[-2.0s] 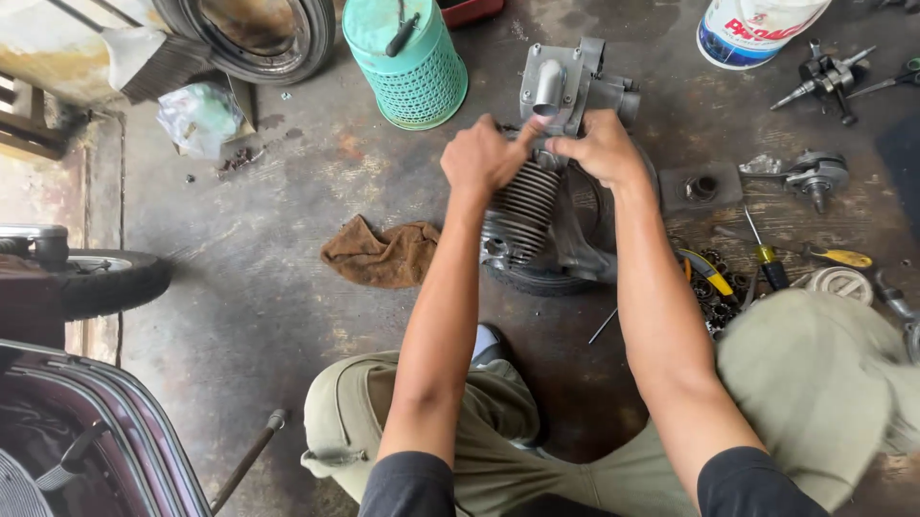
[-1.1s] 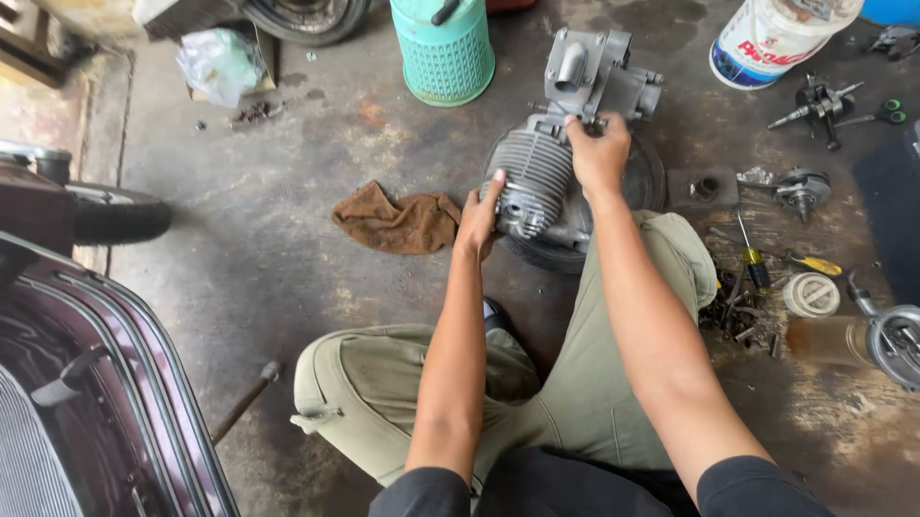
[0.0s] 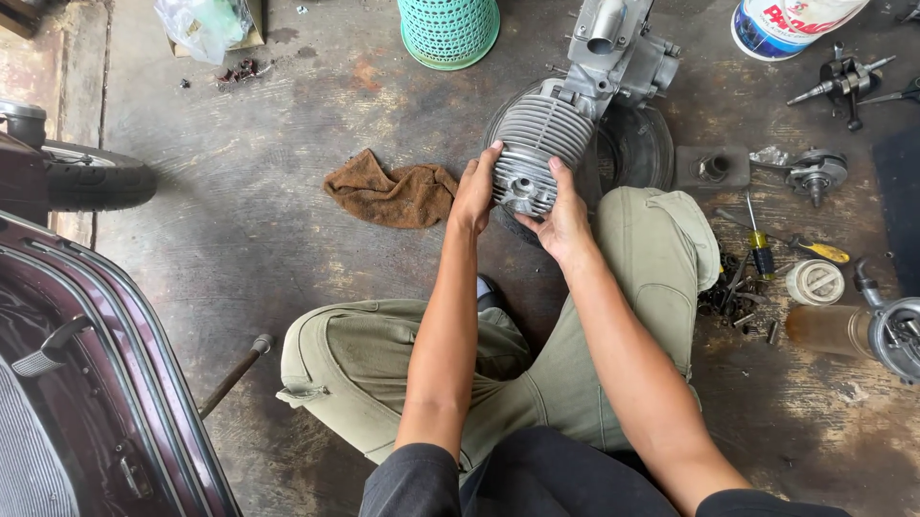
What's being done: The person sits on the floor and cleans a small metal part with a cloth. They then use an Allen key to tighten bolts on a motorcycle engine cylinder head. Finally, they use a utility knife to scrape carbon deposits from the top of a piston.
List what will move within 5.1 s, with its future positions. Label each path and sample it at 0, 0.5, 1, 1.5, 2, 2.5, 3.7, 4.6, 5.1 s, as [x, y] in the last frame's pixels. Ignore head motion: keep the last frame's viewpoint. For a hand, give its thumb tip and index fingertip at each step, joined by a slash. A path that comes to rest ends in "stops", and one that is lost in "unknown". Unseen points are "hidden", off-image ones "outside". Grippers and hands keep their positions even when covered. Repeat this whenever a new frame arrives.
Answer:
finned aluminium cylinder head: [525, 187] [522, 187] [518, 188] [511, 204] [551, 230] [672, 235] [628, 262] [614, 258] [616, 262]
yellow and grey utility knife: [716, 261] [716, 261] [716, 261] [716, 261] [716, 261] [716, 261] [854, 303] [742, 283] [745, 289]
left hand: [499, 136]/[500, 159] [493, 140]/[496, 164] [491, 143]/[494, 160] [486, 154]/[490, 173] [534, 233]/[533, 194] [673, 241]/[653, 188] [632, 274]/[597, 229] [616, 267]/[592, 227] [620, 271]/[598, 228]
right hand: [552, 150]/[545, 166] [550, 152]/[540, 169] [547, 155]/[538, 171] [540, 167]/[525, 187] [615, 185]/[557, 205] [772, 231]/[766, 225] [766, 299]/[804, 283] [671, 264]/[686, 255] [675, 270]/[688, 260]

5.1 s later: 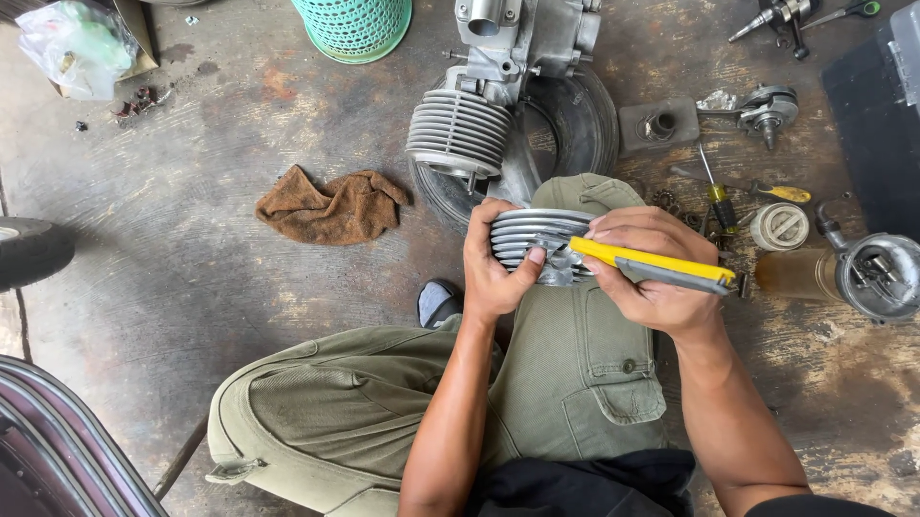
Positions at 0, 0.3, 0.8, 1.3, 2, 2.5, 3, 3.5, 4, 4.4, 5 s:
finned aluminium cylinder head: [546, 244] [548, 245] [550, 251] [552, 253] [553, 254] stops
yellow and grey utility knife: [653, 264] [660, 263] [671, 272] [671, 279] [696, 277] [677, 279] [684, 278] [679, 283] [680, 284] [701, 283] [673, 287]
left hand: [547, 255]/[520, 213] [548, 256]/[521, 215] [547, 259]/[520, 217] [552, 261]/[525, 220] [550, 261]/[522, 219] [551, 263]/[524, 222] [556, 265]/[529, 223] stops
right hand: [590, 251]/[600, 239] [592, 253]/[602, 241] [598, 259]/[611, 247] [598, 263]/[611, 250] [620, 261]/[635, 250] [607, 260]/[619, 249] [605, 261]/[620, 248] [610, 263]/[625, 250] [611, 265]/[624, 251] [617, 264]/[632, 251] [607, 268]/[620, 252]

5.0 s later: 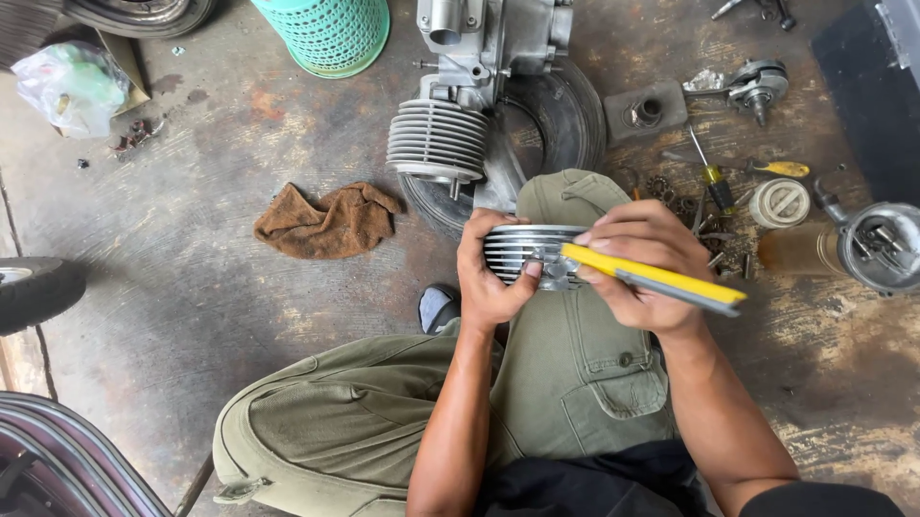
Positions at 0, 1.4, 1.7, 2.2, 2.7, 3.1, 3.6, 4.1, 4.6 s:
finned aluminium cylinder head: [540, 256] [550, 242] [551, 227] [572, 210] [572, 216] stops
yellow and grey utility knife: [651, 277] [736, 173] [730, 184] [733, 175] [743, 183] [744, 190] [751, 183] [754, 200] [748, 206]
left hand: [543, 264]/[514, 224] [511, 238]/[505, 206] [501, 216]/[510, 204] [492, 209]/[514, 203] [488, 212]/[510, 201] [486, 216]/[506, 204] [486, 216]/[510, 200] [481, 215]/[512, 196] [479, 213]/[511, 187]
right hand: [586, 261]/[598, 245] [704, 170]/[688, 152] [686, 182]/[678, 161] [703, 164]/[698, 149] [709, 167]/[706, 148] [705, 172]/[706, 150] [707, 163]/[708, 144] [704, 172]/[716, 148] [692, 177]/[711, 151]

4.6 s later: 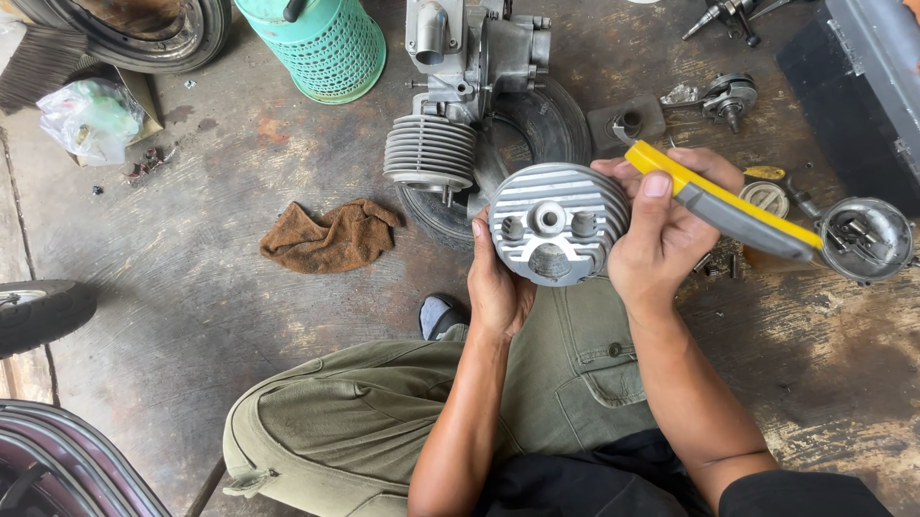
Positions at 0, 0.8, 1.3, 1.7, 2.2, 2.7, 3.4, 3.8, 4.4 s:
finned aluminium cylinder head: [558, 224] [558, 226] [557, 206] [531, 224] stops
yellow and grey utility knife: [719, 203] [718, 216] [716, 160] [683, 209] [630, 299] [627, 305] [632, 296] stops
left hand: [472, 224]/[502, 199] [473, 229]/[508, 202] [558, 260]/[492, 185] [527, 236]/[479, 200] [521, 238]/[468, 210] stops
right hand: [664, 178]/[681, 153] [662, 183]/[690, 157] [659, 141]/[679, 123] [644, 180]/[651, 168] [585, 273]/[602, 258] [575, 267]/[589, 255] stops

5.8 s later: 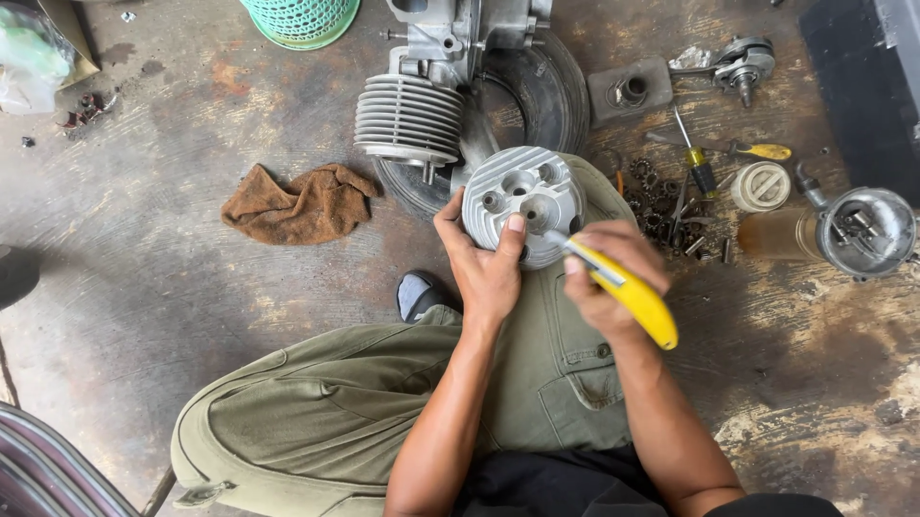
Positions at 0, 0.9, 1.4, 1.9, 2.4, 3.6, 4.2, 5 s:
right hand: [579, 250]/[586, 232] [569, 252]/[581, 237] [569, 253]/[579, 237] [573, 254]/[582, 239] [561, 254]/[575, 241] [574, 256]/[585, 240] stops

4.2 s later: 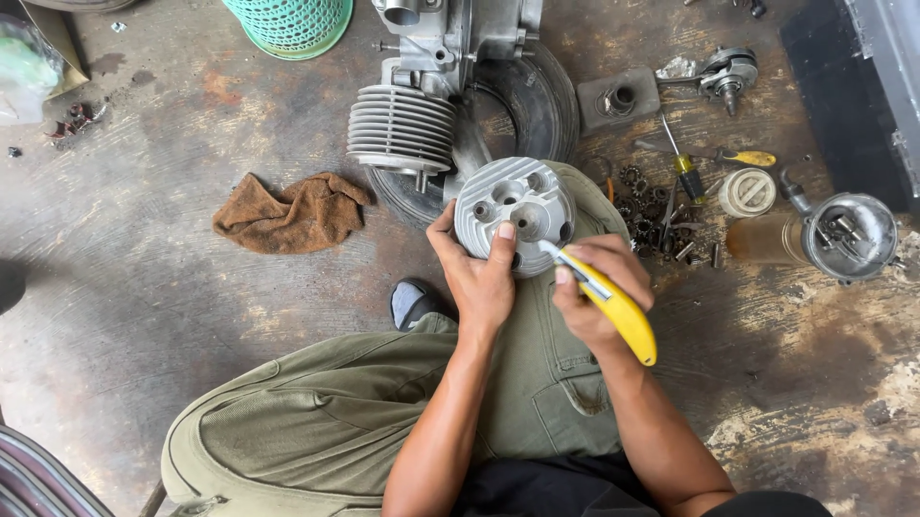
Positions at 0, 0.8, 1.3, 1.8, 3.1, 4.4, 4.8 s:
finned aluminium cylinder head: [515, 217] [515, 217] [516, 215] [513, 219] [536, 218] stops
yellow and grey utility knife: [612, 302] [612, 304] [628, 295] [614, 305] [658, 281] [656, 270] [661, 281]
left hand: [512, 229]/[455, 207] [513, 229]/[457, 208] [514, 230]/[458, 208] [512, 230]/[458, 208] [511, 226]/[493, 170] [523, 237]/[491, 178] [527, 238]/[507, 168]
right hand: [565, 262]/[575, 246] [567, 267]/[575, 251] [570, 267]/[577, 250] [569, 266]/[578, 252] [619, 245]/[625, 229] [601, 247]/[612, 229] [594, 256]/[608, 239]

